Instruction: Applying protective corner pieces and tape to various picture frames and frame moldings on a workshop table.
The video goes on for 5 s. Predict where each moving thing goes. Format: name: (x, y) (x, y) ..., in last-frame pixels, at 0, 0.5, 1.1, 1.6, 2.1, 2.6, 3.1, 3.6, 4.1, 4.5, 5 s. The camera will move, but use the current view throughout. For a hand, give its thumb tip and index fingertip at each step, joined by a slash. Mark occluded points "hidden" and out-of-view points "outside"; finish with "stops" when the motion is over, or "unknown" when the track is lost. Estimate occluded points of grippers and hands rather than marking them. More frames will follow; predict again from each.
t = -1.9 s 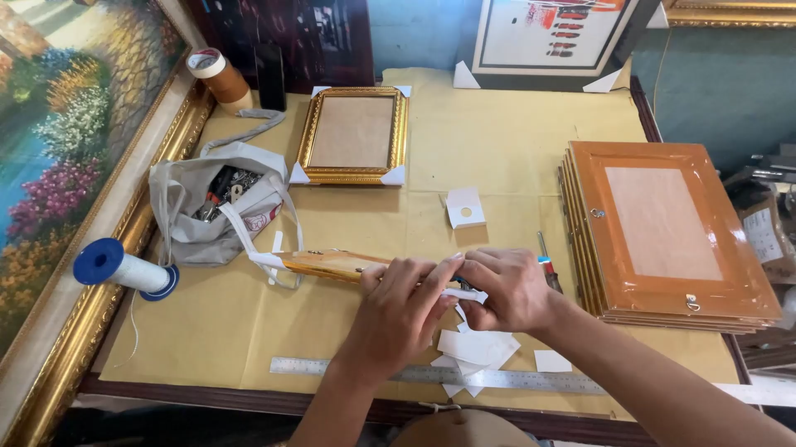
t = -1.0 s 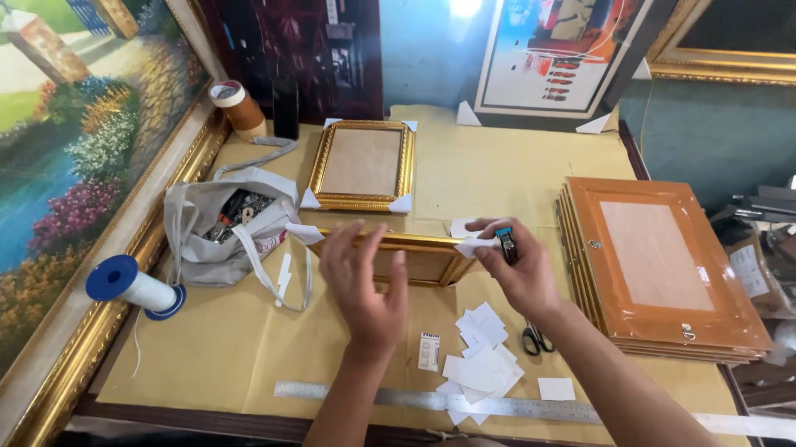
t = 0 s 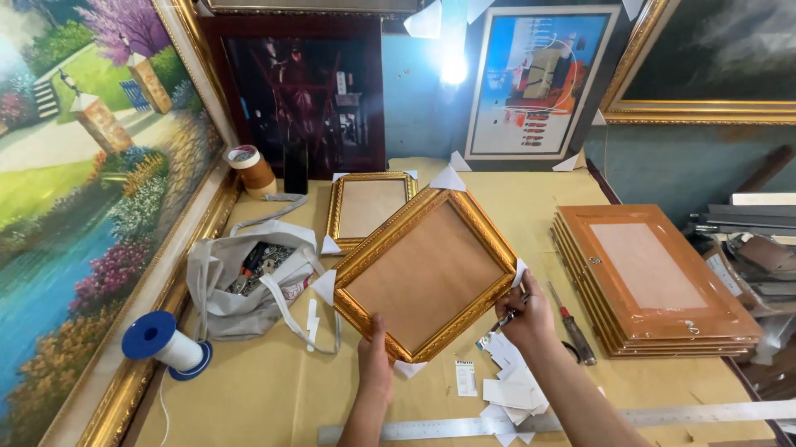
gold picture frame with white corners: (420, 276) (382, 290) (414, 302) (476, 255) (495, 191) (457, 180) (386, 203) (371, 208) (366, 201) (370, 199) (382, 197)
blue and metal stapler: (511, 312) (496, 327) (495, 349) stops
left hand: (377, 315)/(389, 318) (329, 311)/(341, 327) (355, 295)/(351, 322) (416, 242)/(414, 248) (459, 185)/(439, 180) (430, 167)/(424, 180) (385, 225)/(373, 242) (393, 228)/(360, 251) (386, 228)/(342, 240) (346, 196)/(328, 217) (368, 204)/(350, 219)
right hand: (525, 271)/(526, 278) (487, 328)/(496, 316) (522, 322)/(507, 313) (550, 266)/(543, 266) (538, 204)/(549, 199) (520, 174)/(526, 170) (422, 185)/(429, 180) (407, 183)/(413, 174) (400, 179)/(415, 169) (400, 191)/(425, 198) (391, 186)/(420, 203)

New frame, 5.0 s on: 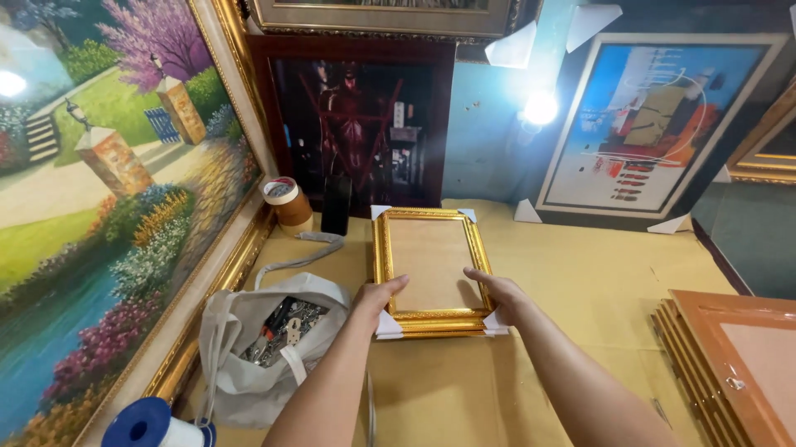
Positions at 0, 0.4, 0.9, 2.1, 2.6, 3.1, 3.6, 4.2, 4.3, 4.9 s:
stack of gold picture frames with white corners: (430, 277) (439, 250) (438, 256) (431, 270) stops
left hand: (415, 276)/(389, 287) (417, 291)/(383, 256) (406, 253)/(388, 273) (411, 381)/(381, 347) outside/(386, 413) outside/(406, 409) outside/(543, 396) outside/(492, 410) outside/(493, 415) outside/(495, 436)
right hand: (451, 267)/(483, 283) (466, 281)/(478, 262) (464, 268)/(482, 285) (479, 348)/(505, 334) outside/(463, 401) outside/(496, 417) outside/(609, 440) (545, 446)/(551, 430) outside/(550, 437) outside

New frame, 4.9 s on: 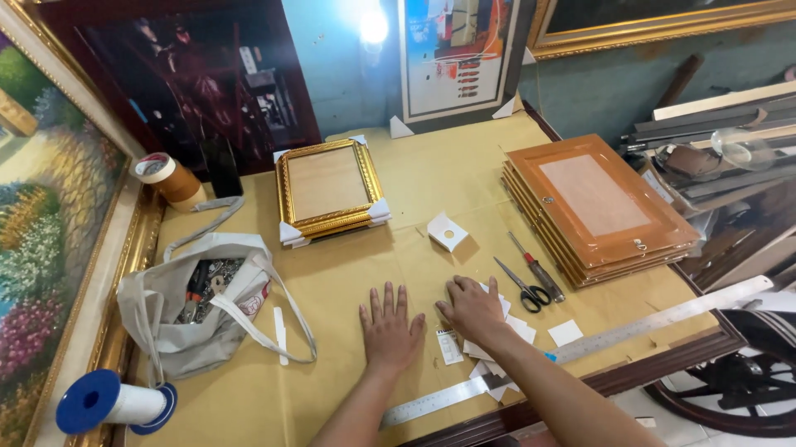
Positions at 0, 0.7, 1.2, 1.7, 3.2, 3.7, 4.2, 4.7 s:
gold picture frame with brown taped back: (592, 195) (592, 195) (587, 196) (593, 191) (366, 246) (347, 275) stops
white paper corner piece: hidden hidden hidden hidden hidden hidden (483, 300) (473, 243)
left hand: (422, 315)/(401, 287) (549, 247)/(522, 229) (605, 212)/(560, 204) (600, 215)/(559, 201) (158, 337)/(161, 322) (428, 236)/(417, 217) (438, 245)/(426, 227) (433, 235)/(421, 220)
right hand: (439, 300)/(448, 288) (594, 225)/(591, 213) (642, 195)/(650, 182) (670, 169)/(671, 169) (431, 231)/(440, 239) (426, 252)/(428, 253) (474, 298)/(477, 276) (475, 233)/(480, 229)

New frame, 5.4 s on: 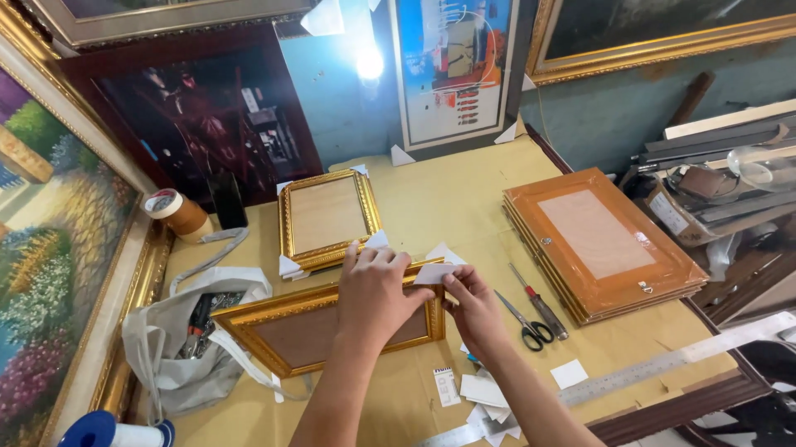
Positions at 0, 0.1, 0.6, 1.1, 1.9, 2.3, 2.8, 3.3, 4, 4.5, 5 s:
gold picture frame with brown taped back: (330, 323) (330, 325) (318, 331) (313, 332) (308, 333) (306, 338) (308, 338) (307, 344) (312, 383) stops
blue and metal stapler: (473, 358) (473, 358) (473, 358) (473, 358) (473, 358) (473, 358) (473, 358) (480, 324) (459, 320) (450, 345) (449, 354)
white paper corner piece: (434, 274) (435, 273) (422, 275) (418, 274) (414, 273) (414, 276) (414, 281) (420, 291) (440, 350) (444, 368) (446, 376)
left hand: (428, 291)/(409, 267) (440, 288)/(419, 265) (418, 287)/(397, 277) (424, 281)/(394, 277) (421, 280)/(390, 285) (414, 287)/(403, 261) (416, 291)/(413, 278) (421, 303)/(416, 287) (443, 355)/(431, 346) (446, 372)/(432, 354) (448, 374)/(432, 364)
right hand: (443, 276)/(449, 273) (441, 274)/(447, 272) (429, 283)/(447, 279) (424, 291)/(432, 273) (424, 287)/(428, 268) (421, 287)/(422, 269) (451, 289)/(452, 283) (466, 327)/(474, 322) (466, 329)/(458, 323) (453, 374)/(441, 331) (459, 383)/(440, 338)

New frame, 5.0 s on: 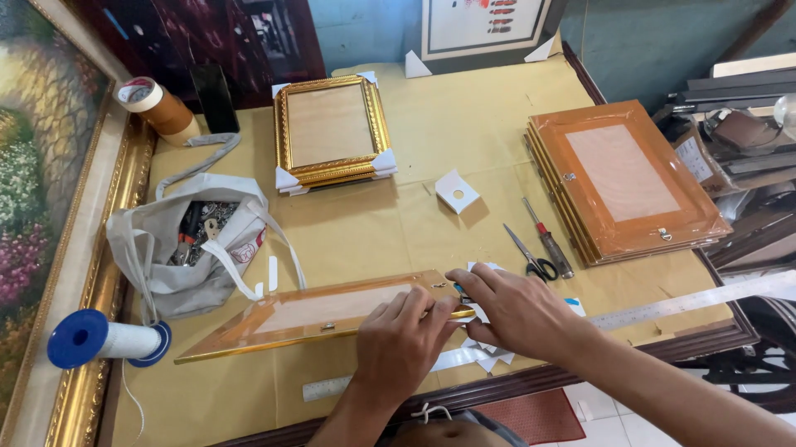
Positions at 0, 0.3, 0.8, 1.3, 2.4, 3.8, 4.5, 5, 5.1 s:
gold picture frame with brown taped back: (323, 315) (321, 318) (322, 315) (318, 309) (315, 266) (319, 260) (303, 266) (307, 264) (311, 265)
blue and metal stapler: (464, 293) (460, 301) (458, 305) (460, 287) (494, 249) (431, 278) (443, 275) (475, 258) (485, 251)
white paper corner piece: (463, 317) (462, 321) (460, 323) (455, 325) (446, 243) (434, 254) (445, 255) (442, 269) (446, 273)
left hand: (466, 315)/(448, 303) (460, 314)/(445, 309) (463, 320)/(444, 311) (452, 321)/(442, 313) (445, 244)/(433, 245) (435, 253)/(431, 228) (426, 257)/(435, 247) (435, 269)/(435, 256) (436, 273)/(439, 257)
right hand: (469, 322)/(453, 275) (463, 324)/(456, 285) (462, 324)/(456, 293) (472, 333)/(449, 279) (461, 249)/(460, 221) (443, 252)/(440, 239) (444, 258)/(459, 253) (484, 218)/(473, 237) (482, 227)/(479, 242)

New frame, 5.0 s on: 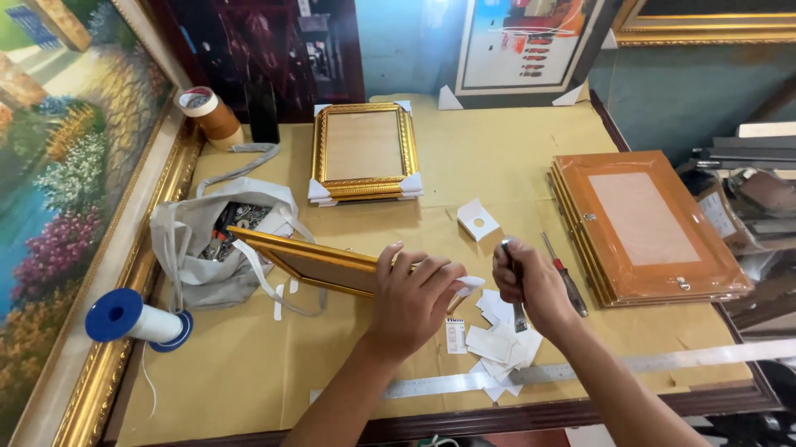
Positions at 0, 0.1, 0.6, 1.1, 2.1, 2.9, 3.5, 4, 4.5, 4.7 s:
gold picture frame with brown taped back: (346, 266) (348, 267) (362, 275) (368, 271) (373, 265) (369, 271) (369, 275) (372, 271) stops
blue and metal stapler: (512, 268) (511, 266) (475, 283) (473, 283) (478, 281) (485, 257) (467, 275) (463, 280) stops
left hand: (463, 283)/(464, 272) (463, 287)/(467, 274) (468, 300)/(469, 286) (472, 296)/(470, 285) (471, 288)/(479, 263) (469, 298)/(470, 284) (465, 301)/(461, 280) (470, 298)/(470, 262) stops
right hand: (510, 243)/(498, 260) (507, 252)/(503, 266) (472, 307)/(456, 272) (472, 304)/(455, 276) (477, 296)/(464, 279) (484, 252)/(482, 275) (466, 310)/(445, 265) (467, 304)/(447, 277) stops

